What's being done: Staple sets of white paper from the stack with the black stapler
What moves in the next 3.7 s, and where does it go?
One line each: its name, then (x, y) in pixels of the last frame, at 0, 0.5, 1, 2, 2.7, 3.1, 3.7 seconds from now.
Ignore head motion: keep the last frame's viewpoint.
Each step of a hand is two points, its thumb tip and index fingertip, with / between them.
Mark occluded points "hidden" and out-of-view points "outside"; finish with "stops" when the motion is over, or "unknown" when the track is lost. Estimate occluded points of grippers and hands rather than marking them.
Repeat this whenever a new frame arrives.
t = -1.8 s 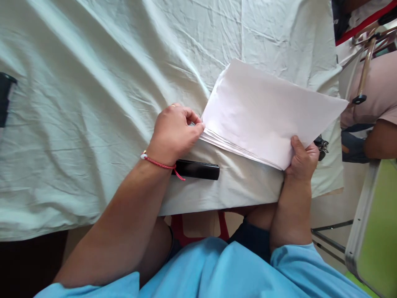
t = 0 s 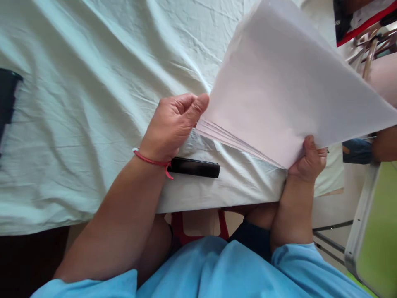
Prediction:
stack of white paper: (288, 87) (280, 92) (274, 105) (281, 93) (275, 106) (278, 103) (268, 117)
black stapler: (194, 167) (194, 167) (194, 167) (194, 167) (194, 167) (193, 151) (181, 132)
left hand: (211, 95)/(209, 117) (215, 107)/(199, 108) (198, 117)/(199, 111) (221, 111)/(207, 124) (212, 167)/(207, 156) (193, 155)/(206, 152) (193, 127)/(192, 129)
right hand: (309, 136)/(313, 132) (302, 148)/(316, 141) (282, 143)/(300, 137) (290, 136)/(298, 133) (288, 135)/(295, 134) (289, 136)/(298, 137) (286, 142)/(292, 139)

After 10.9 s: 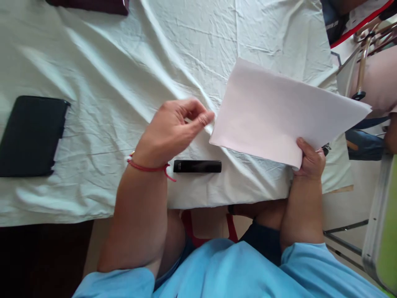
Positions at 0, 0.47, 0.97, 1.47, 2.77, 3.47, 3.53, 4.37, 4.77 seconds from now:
stack of white paper: (279, 113) (266, 116) (269, 113) (274, 104) (273, 100) (269, 135) (278, 113) (264, 111) (267, 106)
left hand: (214, 120)/(205, 128) (213, 127)/(207, 133) (216, 123)/(204, 134) (213, 121)/(205, 135) (216, 113)/(209, 124) (218, 113)/(216, 110) (217, 104)/(216, 114) (197, 91)/(200, 110) (216, 107)/(208, 109)
right hand: (297, 139)/(307, 133) (293, 135)/(298, 135) (297, 135)/(302, 134) stops

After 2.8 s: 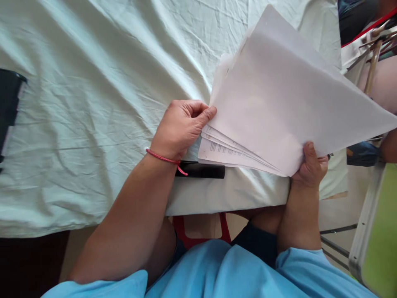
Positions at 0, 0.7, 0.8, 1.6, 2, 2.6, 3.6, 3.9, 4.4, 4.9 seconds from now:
stack of white paper: (287, 99) (286, 142) (291, 115) (277, 111) (281, 106) (286, 97) (291, 95) (283, 112) (288, 142) (278, 143)
left hand: (221, 108)/(212, 121) (227, 109)/(224, 106) (228, 98)/(223, 111) (205, 78)/(204, 103) (225, 102)/(213, 103) (231, 123)/(222, 127) (235, 124)/(201, 142) (224, 132)/(206, 141) (222, 154)/(215, 154) (220, 170)/(204, 161)

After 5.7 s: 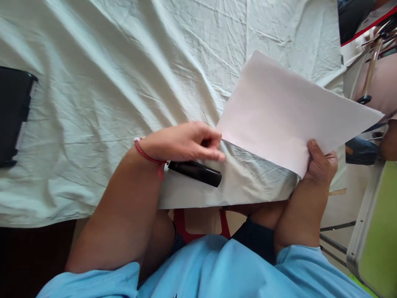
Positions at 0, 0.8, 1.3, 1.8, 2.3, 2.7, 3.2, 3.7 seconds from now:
stack of white paper: (288, 114) (266, 122) (270, 114) (275, 106) (278, 101) (282, 96) (285, 95) (288, 91)
left hand: (223, 158)/(203, 150) (217, 123)/(207, 129) (221, 125)/(206, 130) (219, 108)/(205, 121) (213, 110)/(203, 120) (217, 120)/(206, 125) (219, 105)/(212, 121) (225, 107)/(212, 113)
right hand: (308, 139)/(317, 138) (292, 137)/(295, 136) (298, 136)/(301, 137) (302, 137)/(304, 136) (303, 138)/(306, 135) stops

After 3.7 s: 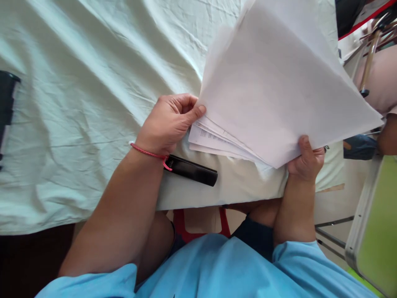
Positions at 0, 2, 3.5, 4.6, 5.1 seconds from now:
stack of white paper: (284, 87) (291, 80) (284, 90) (280, 143) (279, 141)
right hand: (303, 135)/(305, 133) (296, 139)/(307, 131) (294, 137)/(307, 131) (298, 159)/(305, 154) (297, 157)/(303, 152)

